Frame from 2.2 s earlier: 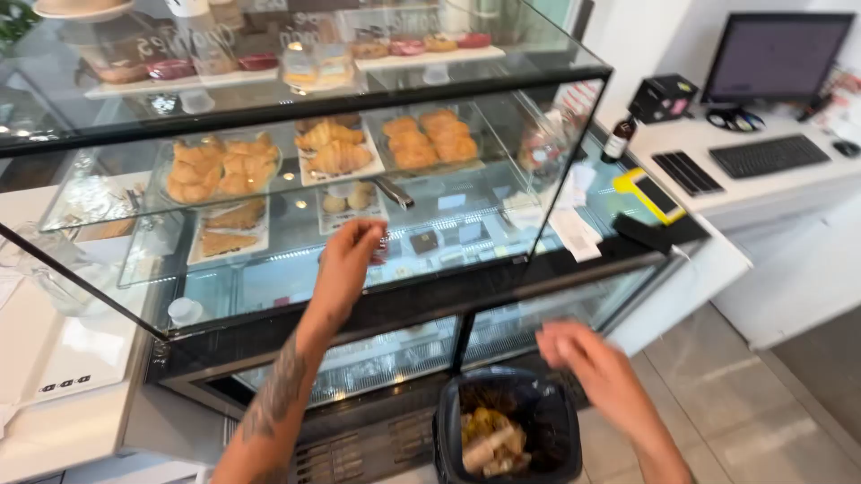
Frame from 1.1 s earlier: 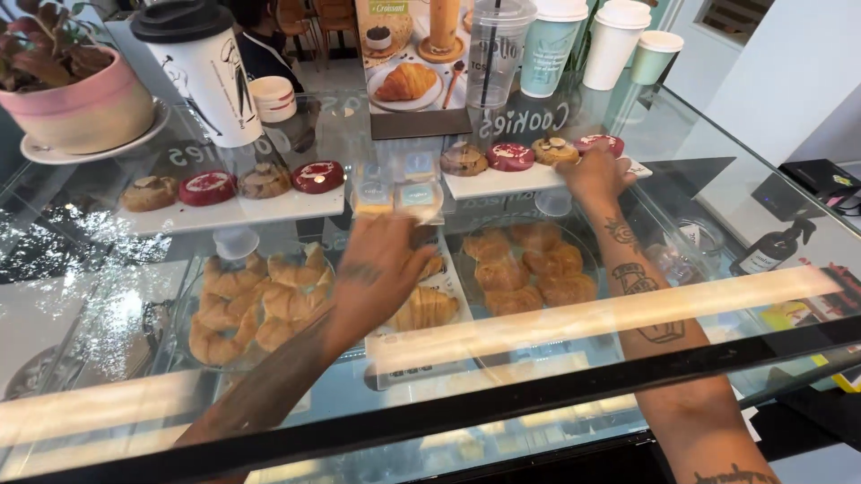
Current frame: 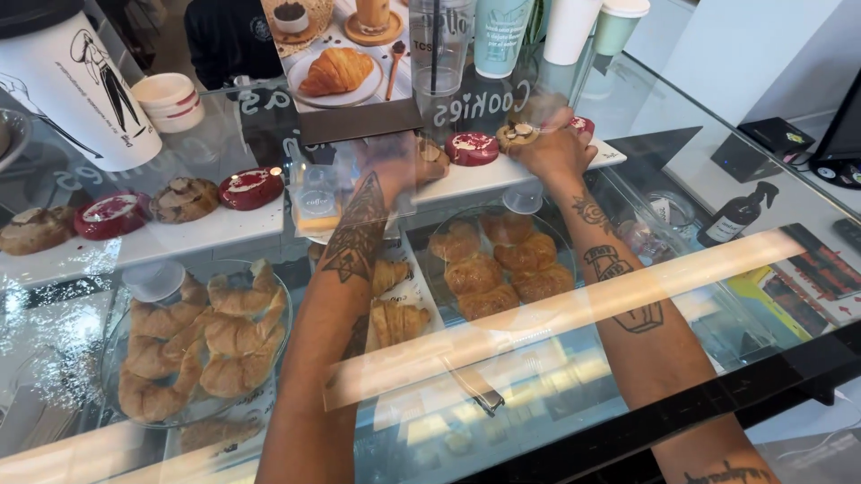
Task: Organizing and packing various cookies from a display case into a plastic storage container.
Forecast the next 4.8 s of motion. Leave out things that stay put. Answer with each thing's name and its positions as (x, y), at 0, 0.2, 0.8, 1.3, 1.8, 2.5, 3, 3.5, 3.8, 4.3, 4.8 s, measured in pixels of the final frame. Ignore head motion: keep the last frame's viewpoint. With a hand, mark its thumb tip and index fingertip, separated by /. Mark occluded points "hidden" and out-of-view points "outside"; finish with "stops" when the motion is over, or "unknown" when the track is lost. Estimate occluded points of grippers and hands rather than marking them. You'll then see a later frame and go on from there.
tan frosted cookie with chocolate chunks: (426, 160) (431, 160) (449, 162) (456, 172) (522, 430) outside hidden hidden hidden hidden hidden
golden cookie with tan frosting: (519, 136) (519, 137) (522, 137) (529, 140) outside outside hidden hidden hidden hidden hidden
left hand: (445, 173)/(412, 126) (449, 178)/(410, 115) (463, 185)/(427, 122) (473, 197)/(438, 139) outside/(537, 419) outside unknown
right hand: (506, 150)/(549, 129) (501, 154)/(549, 130) (511, 142)/(567, 112) (509, 147)/(570, 112) outside unknown

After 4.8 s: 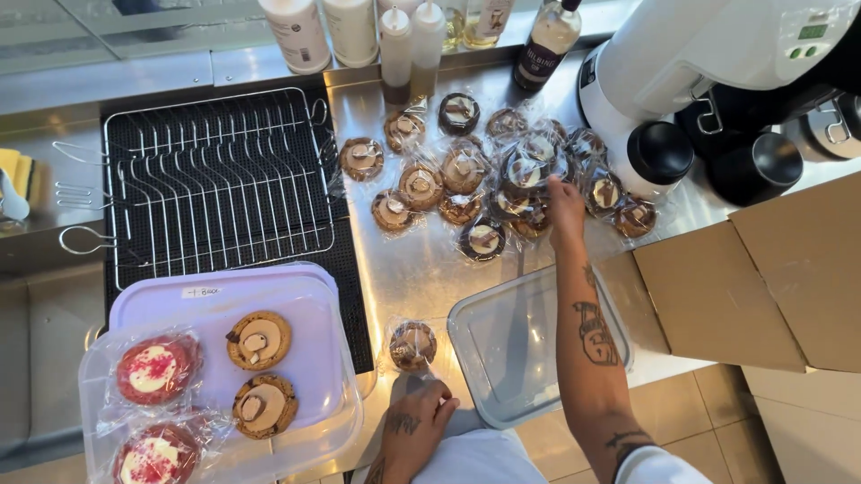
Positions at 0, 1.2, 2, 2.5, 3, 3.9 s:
dark chocolate cookie with cream topping: (529, 165) (477, 257) (382, 458) (416, 455) (360, 403) outside
clear plastic cookie wrapper: (531, 164) (479, 232) (395, 427) (420, 449) (388, 359) outside
left hand: (454, 401)/(445, 401) (464, 221)/(464, 222) (418, 389)/(414, 383) (416, 413)/(405, 413) (348, 336)/(398, 293) outside
right hand: (553, 177)/(549, 190) (536, 205)/(522, 203) (455, 377)/(458, 374) (518, 370)/(519, 372) (466, 319)/(463, 311) outside

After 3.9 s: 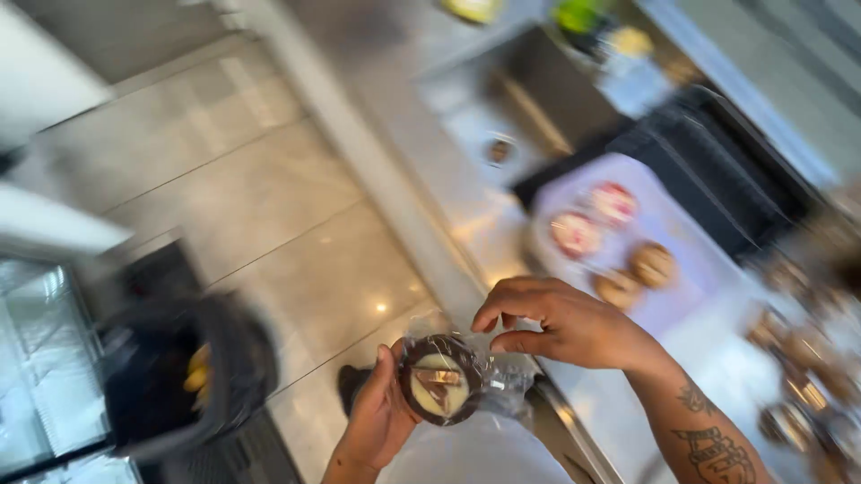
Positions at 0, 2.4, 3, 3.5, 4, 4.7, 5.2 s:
tan frosted cookie with chocolate chunks: (616, 288) (616, 288) (616, 288) (616, 288) (616, 288) (677, 239) (724, 234)
clear plastic cookie wrapper: (460, 375) outside (204, 469) (412, 310) (541, 252) (629, 217) (701, 216)
left hand: (381, 347)/(432, 337) outside (132, 453)/(174, 414) (375, 264)/(434, 289) (539, 206)/(575, 220) (616, 182)/(624, 180) (697, 185)/(685, 183)
right hand: (494, 353)/(481, 331) outside (251, 462)/(230, 433) (388, 362)/(400, 310) (658, 289)/(686, 235) (708, 252)/(709, 196) (769, 244)/(779, 180)

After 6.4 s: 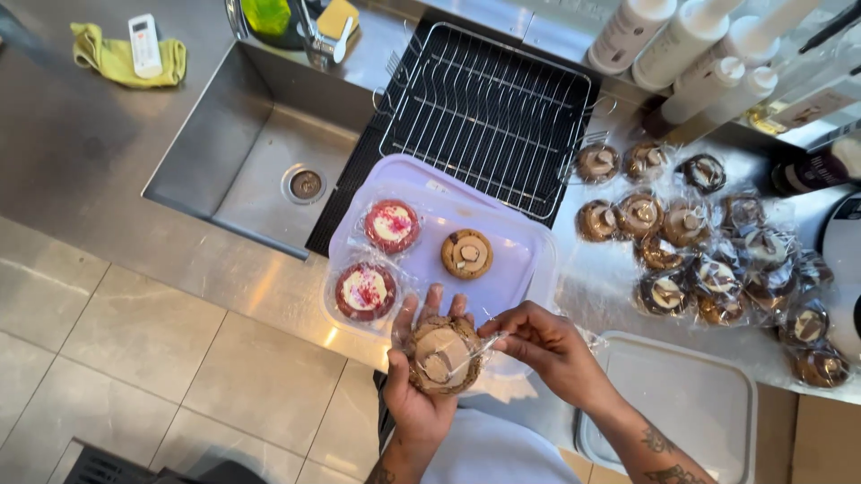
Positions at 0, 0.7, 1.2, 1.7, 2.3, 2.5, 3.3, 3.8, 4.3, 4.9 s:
tan frosted cookie with chocolate chunks: (443, 355) (479, 317) (517, 308) (517, 308) (517, 308) (517, 308) (517, 308) (517, 308) (517, 308) hidden
clear plastic cookie wrapper: (451, 352) (480, 317) (517, 308) (517, 308) (517, 308) (517, 308) (517, 308) (517, 308) (517, 308) hidden
chocolate-topped cookie with marshmallows: (721, 307) (721, 307) (721, 307) (721, 307) (721, 307) (721, 307) (674, 321) (483, 310) outside outside
clear plastic cookie wrapper: (721, 307) (721, 307) (721, 307) (721, 307) (721, 307) (674, 288) (683, 322) (495, 297) outside outside
left hand: (390, 355)/(413, 298) (462, 286)/(466, 281) (463, 314)/(478, 290) (541, 391)/(524, 388) (576, 379)/(555, 374) (582, 383)/(558, 378) (577, 422)/(553, 421) (371, 327)/(408, 285) outside outside
right hand: (504, 342)/(505, 339) (517, 303)/(503, 297) (580, 303)/(572, 281) (690, 318)/(695, 310) (682, 298)/(683, 297) (690, 305)/(687, 301) (693, 341)/(696, 337) (533, 316)/(513, 316) outside outside

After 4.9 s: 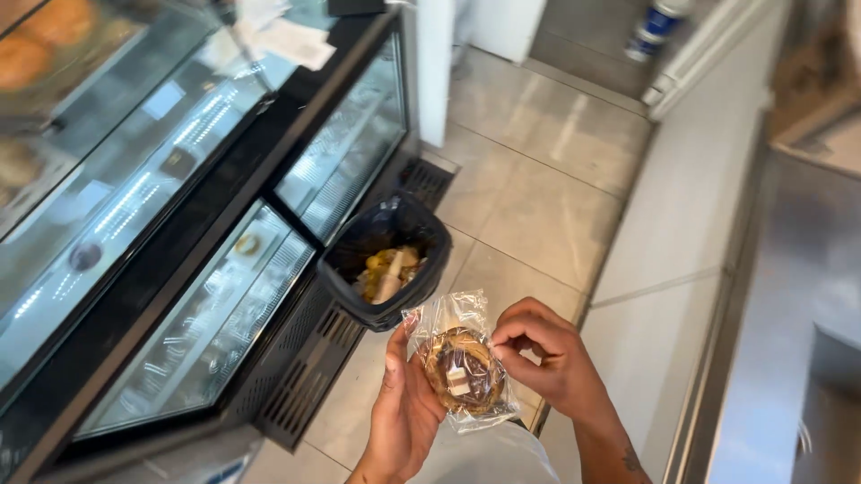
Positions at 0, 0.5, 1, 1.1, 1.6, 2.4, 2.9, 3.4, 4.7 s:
chocolate-topped cookie with marshmallows: (461, 370) (430, 307) (430, 260) (428, 244) (339, 251) (192, 261) (55, 251) (84, 247) (190, 176)
clear plastic cookie wrapper: (459, 360) (429, 297) (421, 243) (414, 229) (421, 232) (139, 238) (74, 249) (21, 229) (189, 169)
left hand: (384, 352)/(416, 315) (444, 348)/(420, 328) (464, 292)/(450, 273) (462, 284)/(453, 263) (471, 291)/(464, 266) (232, 315)/(219, 290) (91, 246)/(40, 229) (83, 334)/(131, 255) (155, 224)/(224, 188)
right hand: (497, 351)/(495, 344) (463, 311)/(462, 312) (470, 267)/(465, 258) (477, 257)/(472, 249) (487, 275)/(482, 264) (306, 271)/(298, 259) (187, 208)/(166, 226) (185, 178)/(168, 175) (288, 191)/(202, 177)

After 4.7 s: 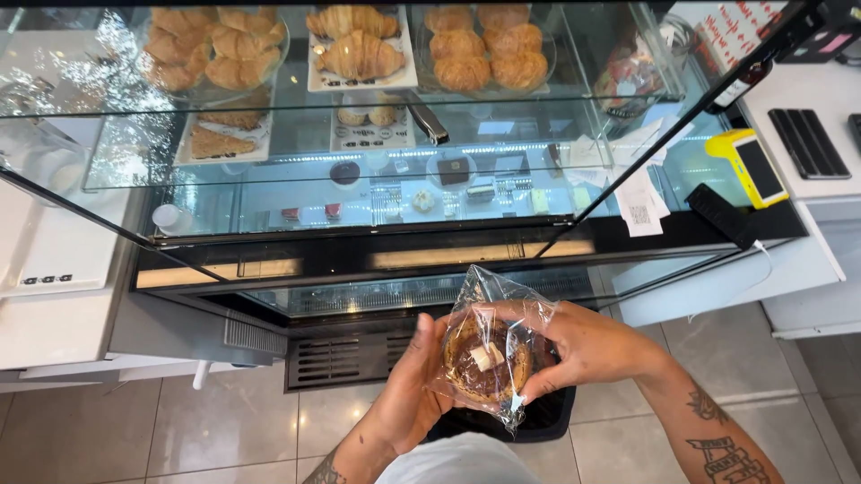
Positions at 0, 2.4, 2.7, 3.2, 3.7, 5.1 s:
chocolate-topped cookie with marshmallows: (486, 358) outside hidden hidden hidden hidden
clear plastic cookie wrapper: (490, 344) hidden (490, 378) outside outside outside
right hand: (524, 405)/(478, 304) (502, 99)/(530, 84) outside outside outside unknown

